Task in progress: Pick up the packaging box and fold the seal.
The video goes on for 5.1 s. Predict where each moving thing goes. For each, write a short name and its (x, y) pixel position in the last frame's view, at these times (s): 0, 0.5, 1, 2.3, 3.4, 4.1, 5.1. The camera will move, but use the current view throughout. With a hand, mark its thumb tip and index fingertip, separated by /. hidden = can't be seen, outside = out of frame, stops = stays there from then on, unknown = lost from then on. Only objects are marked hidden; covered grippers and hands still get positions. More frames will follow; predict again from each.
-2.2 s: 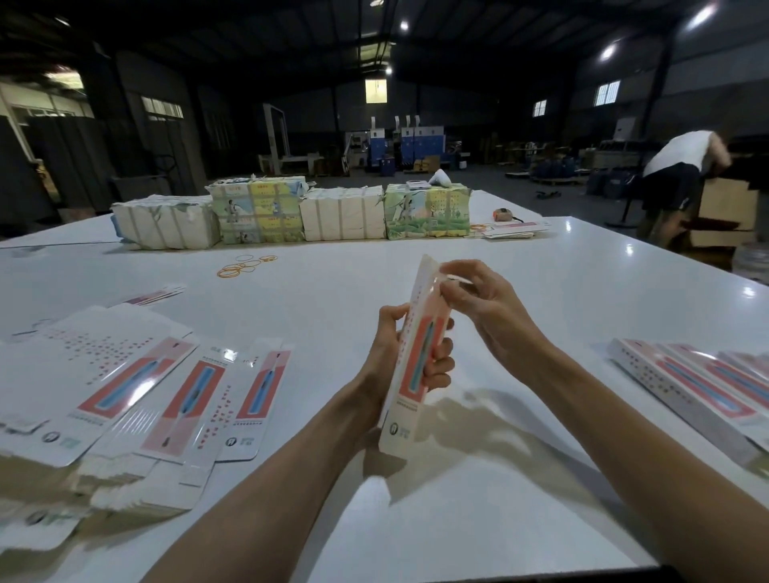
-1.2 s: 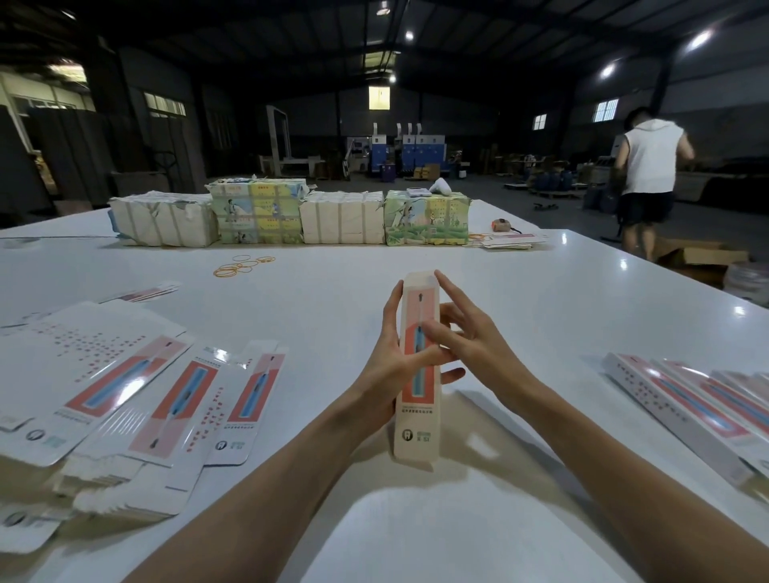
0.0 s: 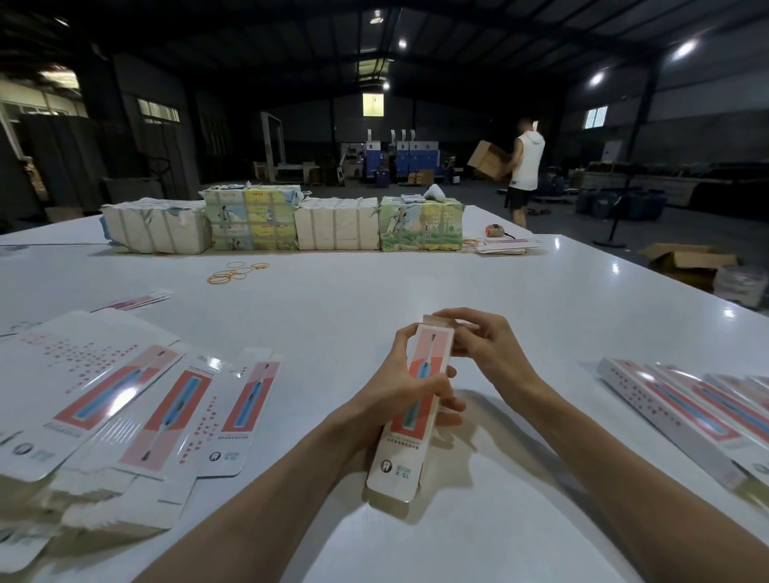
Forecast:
white and pink packaging box: (412, 409) (412, 409) (414, 411) (406, 416) (414, 360) (673, 423) (687, 419)
white and pink packaging box: (173, 418) (173, 418) (173, 418) (173, 418) (173, 418) (173, 418) (160, 441)
left hand: (457, 387)/(433, 331) (458, 387)/(432, 321) (458, 393)/(434, 310) (451, 390)/(425, 327) (397, 321)/(403, 321) (441, 375)/(456, 371) (218, 417)/(166, 358)
right hand: (449, 322)/(436, 317) (448, 310)/(433, 317) (452, 318)/(441, 322) (437, 334)/(430, 330) (408, 380)/(420, 360) (661, 409)/(653, 369) (448, 359)/(435, 359)

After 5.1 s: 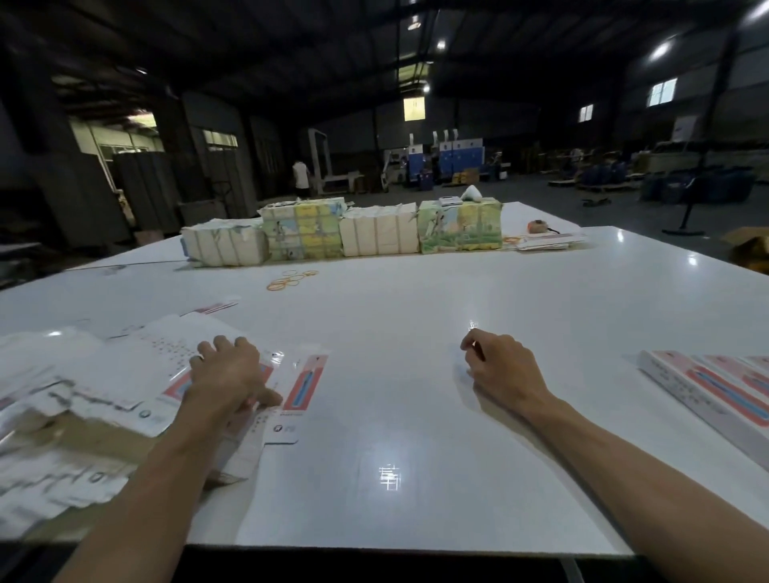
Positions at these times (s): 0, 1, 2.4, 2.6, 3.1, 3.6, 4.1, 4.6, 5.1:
white and pink packaging box: (237, 415) (432, 362) (434, 385) (435, 382) (430, 380) (427, 380) (436, 369) (435, 367) (442, 380)
left hand: (279, 400)/(238, 351) (430, 307)/(465, 335) (428, 317)/(467, 350) (435, 314)/(473, 352) (452, 308)/(489, 354) (448, 306)/(476, 343) (432, 304)/(428, 306) (466, 330)/(416, 280) (478, 368)/(444, 306)
right hand: (477, 351)/(465, 352) (476, 317)/(477, 294) (446, 331)/(441, 313) (455, 315)/(454, 318) (466, 306)/(463, 324) (469, 304)/(462, 312) (450, 318)/(457, 291) (447, 318)/(454, 283) (460, 308)/(454, 311)

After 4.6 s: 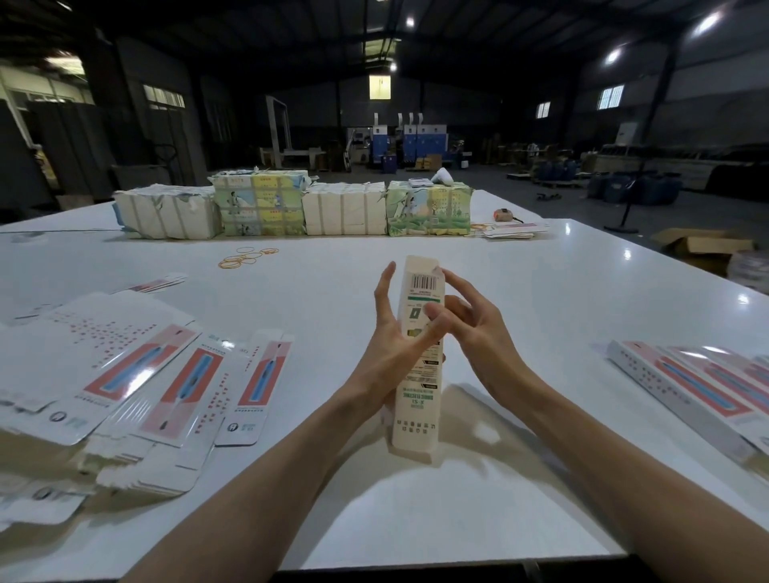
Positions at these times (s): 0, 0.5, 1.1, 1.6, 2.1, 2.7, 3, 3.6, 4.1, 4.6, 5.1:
white and pink packaging box: (418, 358) (424, 372) (420, 379) (416, 386) (419, 389) (413, 385) (417, 366) (534, 340) (683, 399) (709, 399) (709, 399)
white and pink packaging box: (187, 398) (187, 398) (187, 398) (187, 398) (187, 398) (187, 398) (187, 398) (187, 398) (187, 398) (187, 398) (177, 415)
left hand: (449, 317)/(395, 261) (459, 358)/(425, 291) (459, 368)/(438, 294) (456, 371)/(439, 297) (456, 373)/(441, 290) (458, 362)/(432, 299) (443, 330)/(398, 291) (444, 338)/(449, 343) (452, 369)/(457, 369) (402, 340)/(414, 337) (222, 389)/(160, 344)
right hand: (429, 305)/(436, 267) (442, 294)/(434, 297) (465, 296)/(447, 285) (453, 296)/(445, 299) (458, 299)/(446, 301) (446, 300)/(435, 298) (436, 303)/(425, 291) (513, 304)/(513, 297) (656, 380)/(657, 352) (490, 321)/(499, 326) (453, 351)/(452, 362)

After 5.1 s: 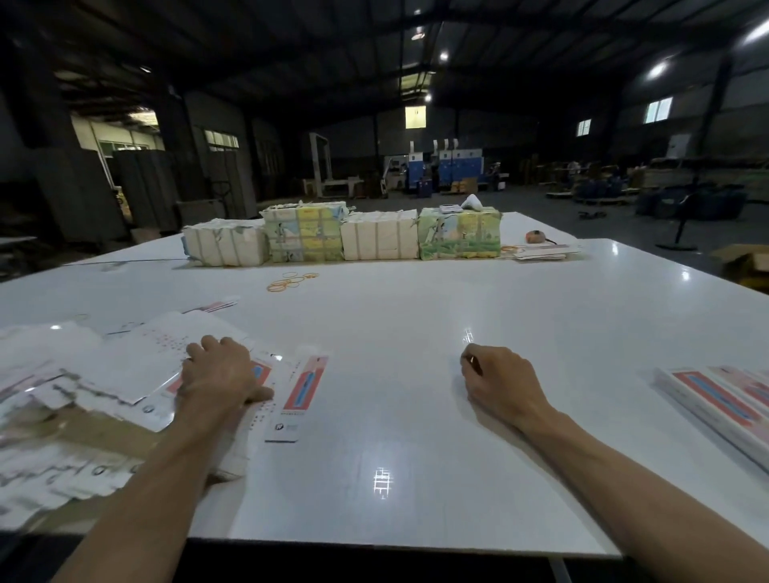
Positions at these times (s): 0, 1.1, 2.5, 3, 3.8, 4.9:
white and pink packaging box: (234, 415) (423, 373) (437, 383) (430, 398) (439, 399) (427, 387)
left hand: (270, 395)/(221, 355) (419, 323)/(449, 342) (450, 347)/(457, 341) (427, 330)/(464, 362) (447, 332)/(483, 372) (444, 315)/(483, 358)
right hand: (475, 366)/(475, 376) (475, 348)/(467, 343) (451, 327)/(450, 305) (443, 337)/(438, 325) (456, 321)/(457, 341) (457, 312)/(453, 330)

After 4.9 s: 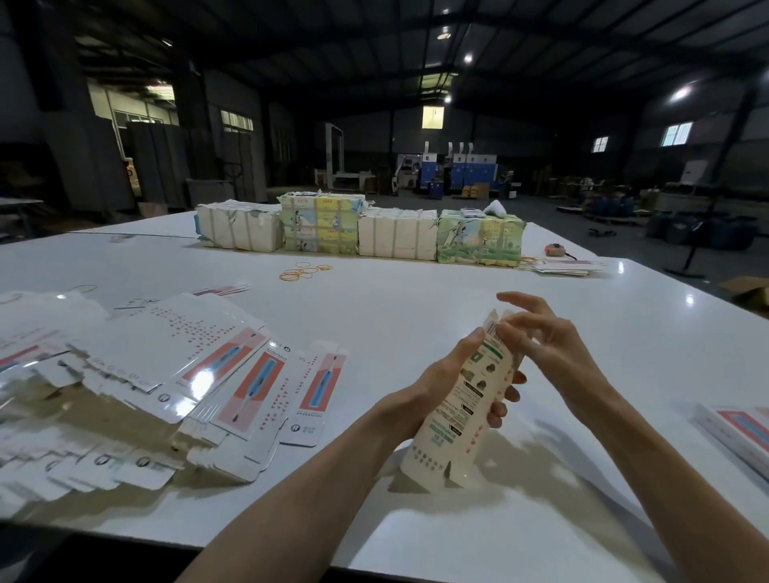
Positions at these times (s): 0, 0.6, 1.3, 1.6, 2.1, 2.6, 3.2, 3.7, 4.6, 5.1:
left hand: (485, 327)/(520, 376) (503, 393)/(508, 395) (505, 358)/(488, 371) (508, 363)/(468, 333) (511, 372)/(452, 295) (507, 396)/(474, 320) (498, 405)/(485, 333) (499, 403)/(486, 326) (499, 397)/(477, 309) (508, 385)/(471, 323)
right hand: (499, 325)/(492, 343) (504, 322)/(498, 342) (506, 315)/(512, 296) (482, 343)/(490, 310) (475, 346)/(486, 309) (475, 351)/(478, 333) (504, 338)/(495, 328) (508, 323)/(495, 331) (505, 330)/(486, 326) (487, 340)/(477, 326)

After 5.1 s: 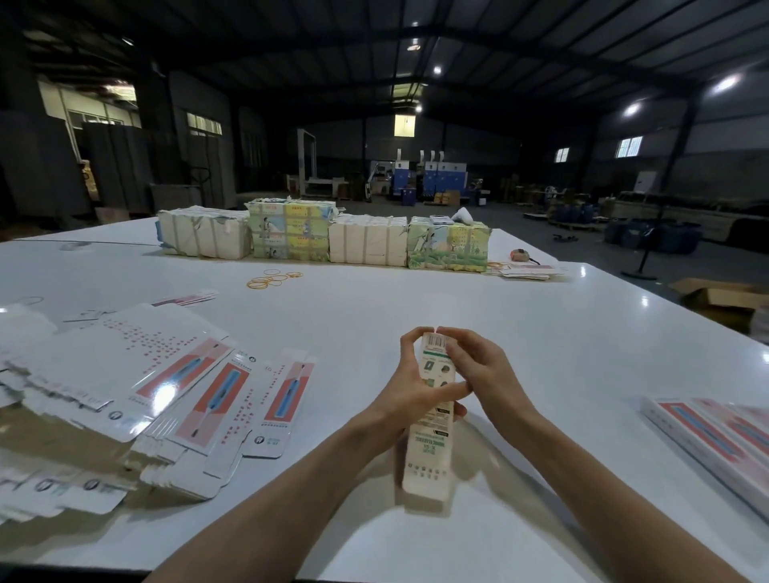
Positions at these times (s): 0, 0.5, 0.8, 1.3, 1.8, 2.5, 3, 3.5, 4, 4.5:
white and pink packaging box: (431, 416) (457, 379) (620, 427) (659, 439) (701, 452) stops
white and pink packaging box: (217, 409) (217, 409) (217, 409) (217, 409) (217, 409) (223, 423) (235, 421) (272, 386) (399, 373) (420, 399)
left hand: (470, 388)/(434, 328) (428, 338)/(430, 334) (460, 396)/(474, 393) (421, 391)/(428, 392) (213, 381)/(203, 371) (247, 366)/(200, 360) (265, 394)/(224, 372) (299, 378)/(290, 358) (401, 314)/(420, 357) (426, 351)/(434, 348)
right hand: (450, 344)/(441, 331) (450, 399)/(455, 360) (595, 423)/(601, 395) (629, 443)/(632, 409) (435, 416)/(441, 424) (434, 404)/(438, 420) (438, 405)/(434, 416) (439, 408)/(432, 415) (436, 408)/(427, 415) (468, 352)/(458, 341)

